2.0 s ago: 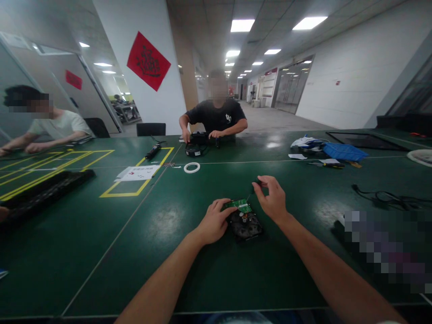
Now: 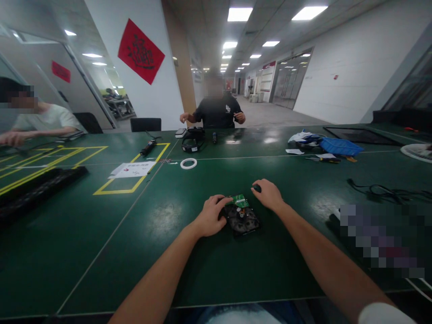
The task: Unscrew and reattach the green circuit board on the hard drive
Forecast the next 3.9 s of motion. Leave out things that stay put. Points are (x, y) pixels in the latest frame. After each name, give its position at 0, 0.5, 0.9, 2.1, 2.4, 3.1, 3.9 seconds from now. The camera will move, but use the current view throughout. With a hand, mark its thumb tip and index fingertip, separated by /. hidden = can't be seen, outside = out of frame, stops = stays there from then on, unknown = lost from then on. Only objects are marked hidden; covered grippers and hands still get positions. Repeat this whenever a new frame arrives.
dark-handled screwdriver: (256, 187) (255, 189) (250, 201) (250, 201) (253, 186) (248, 197) (249, 198)
left hand: (223, 218)/(234, 199) (225, 224)/(235, 205) (225, 225)/(235, 206) (225, 225)/(235, 205) (230, 230)/(235, 205) (237, 227)/(234, 203) (236, 226)/(234, 203)
right hand: (254, 188)/(254, 186) (253, 190)/(254, 190) (244, 206)/(244, 205) (245, 207)/(245, 205) (250, 191)/(248, 186) (244, 200)/(243, 200) (246, 203)/(243, 202)

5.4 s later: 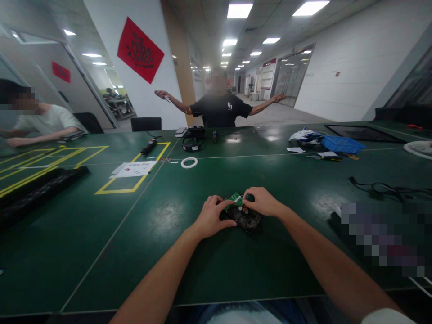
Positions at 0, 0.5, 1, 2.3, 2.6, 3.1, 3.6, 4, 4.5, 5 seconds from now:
dark-handled screwdriver: (249, 197) (250, 197) (258, 186) (252, 190) (252, 188) (251, 189) (250, 188) (252, 191) (248, 189) (251, 187)
right hand: (244, 200)/(244, 201) (243, 201)/(246, 201) (265, 172)/(261, 180) (253, 177)/(248, 185) (255, 176)/(247, 182) (254, 178)/(249, 183) (253, 178)/(248, 181) (252, 181)/(244, 182) (251, 178)/(244, 179) (255, 177)/(247, 180)

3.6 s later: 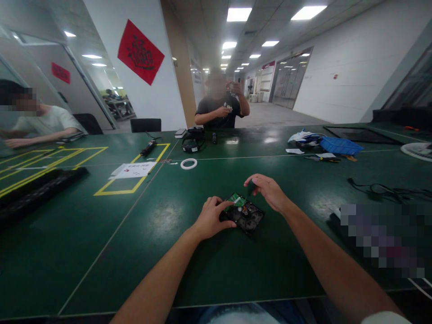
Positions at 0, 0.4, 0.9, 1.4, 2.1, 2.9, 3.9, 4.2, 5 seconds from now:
black hard drive: (244, 214) (245, 214) (244, 214) (244, 214) (244, 214) (244, 214) (240, 212) (232, 203) (229, 197)
green circuit board: (237, 200) (237, 200) (237, 200) (237, 201) (237, 201) (237, 200) hidden hidden (230, 188)
dark-handled screwdriver: (250, 189) (251, 192) (247, 190) (250, 188) (252, 192) (251, 184) (229, 191) (222, 196) (215, 201)
left hand: (236, 226)/(234, 203) (236, 226)/(234, 203) (237, 225)/(234, 203) (236, 226)/(234, 203) (236, 225)/(234, 203) (236, 225)/(234, 203) (225, 197)/(229, 197) (219, 191)/(223, 189) (228, 196)/(230, 198)
right hand: (252, 179)/(247, 182) (251, 182)/(244, 183) (251, 179)/(244, 180) (254, 178)/(246, 181) (253, 181)/(248, 187) (245, 185)/(245, 180) (231, 194)/(235, 188) (227, 201)/(226, 191) (227, 209)/(242, 182)

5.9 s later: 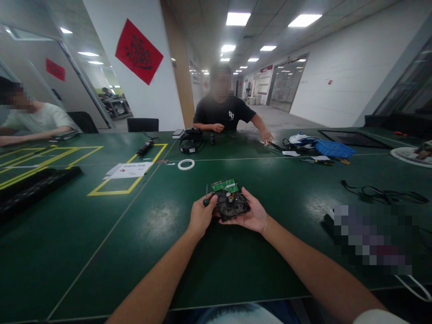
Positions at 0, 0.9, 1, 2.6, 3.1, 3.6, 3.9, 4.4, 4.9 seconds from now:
black hard drive: (231, 201) (326, 177) (327, 180) (324, 172) (274, 181) (232, 202) (232, 200) (235, 196) (228, 201)
green circuit board: (225, 186) (322, 166) (324, 170) (298, 175) (298, 175) (298, 175) (298, 175) (293, 175) hidden
dark-handled screwdriver: (207, 200) (204, 199) (204, 199) (206, 200) (214, 202) (223, 208) (221, 208) (231, 208) (220, 211)
left hand: (219, 196)/(218, 194) (213, 197)/(215, 200) (213, 197)/(215, 200) (214, 198)/(216, 202) (224, 200)/(222, 199) (239, 219)/(218, 194) (232, 215)/(214, 191) (239, 212)/(223, 191) (227, 218)/(215, 192)
right hand: (242, 188)/(223, 195) (335, 167)/(320, 172) (336, 169)/(323, 175) (320, 164)/(319, 170) (282, 173)/(274, 174) (244, 191)/(239, 210) (274, 185)/(274, 181) (296, 179)/(287, 171) (296, 175)/(290, 170)

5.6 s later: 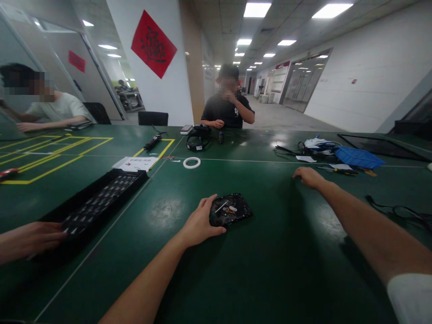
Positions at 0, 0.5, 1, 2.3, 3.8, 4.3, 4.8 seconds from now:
green circuit board: hidden hidden (306, 176) (281, 190) (254, 198) (236, 201) (226, 213)
dark-handled screwdriver: (217, 210) (217, 210) (217, 214) (216, 215) hidden (198, 201) (203, 204)

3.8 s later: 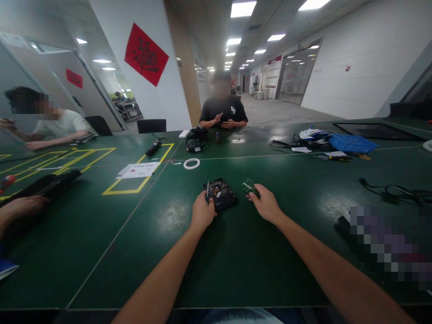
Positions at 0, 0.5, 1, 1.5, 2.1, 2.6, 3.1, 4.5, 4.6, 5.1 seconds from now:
green circuit board: (249, 188) (233, 192) (225, 203) (224, 204) (224, 206) (224, 205) (224, 204) (229, 206) stops
dark-handled screwdriver: hidden (199, 196) (204, 198) (201, 197) (205, 199) (208, 200) (208, 199) (211, 205) stops
right hand: (253, 191)/(251, 189) (241, 197)/(238, 190) (232, 211)/(231, 199) (232, 212)/(229, 203) (230, 213)/(228, 203) (234, 211)/(230, 202) (234, 211)/(230, 202) (268, 193)/(265, 192) (267, 194)/(264, 191) (266, 190)/(263, 189)

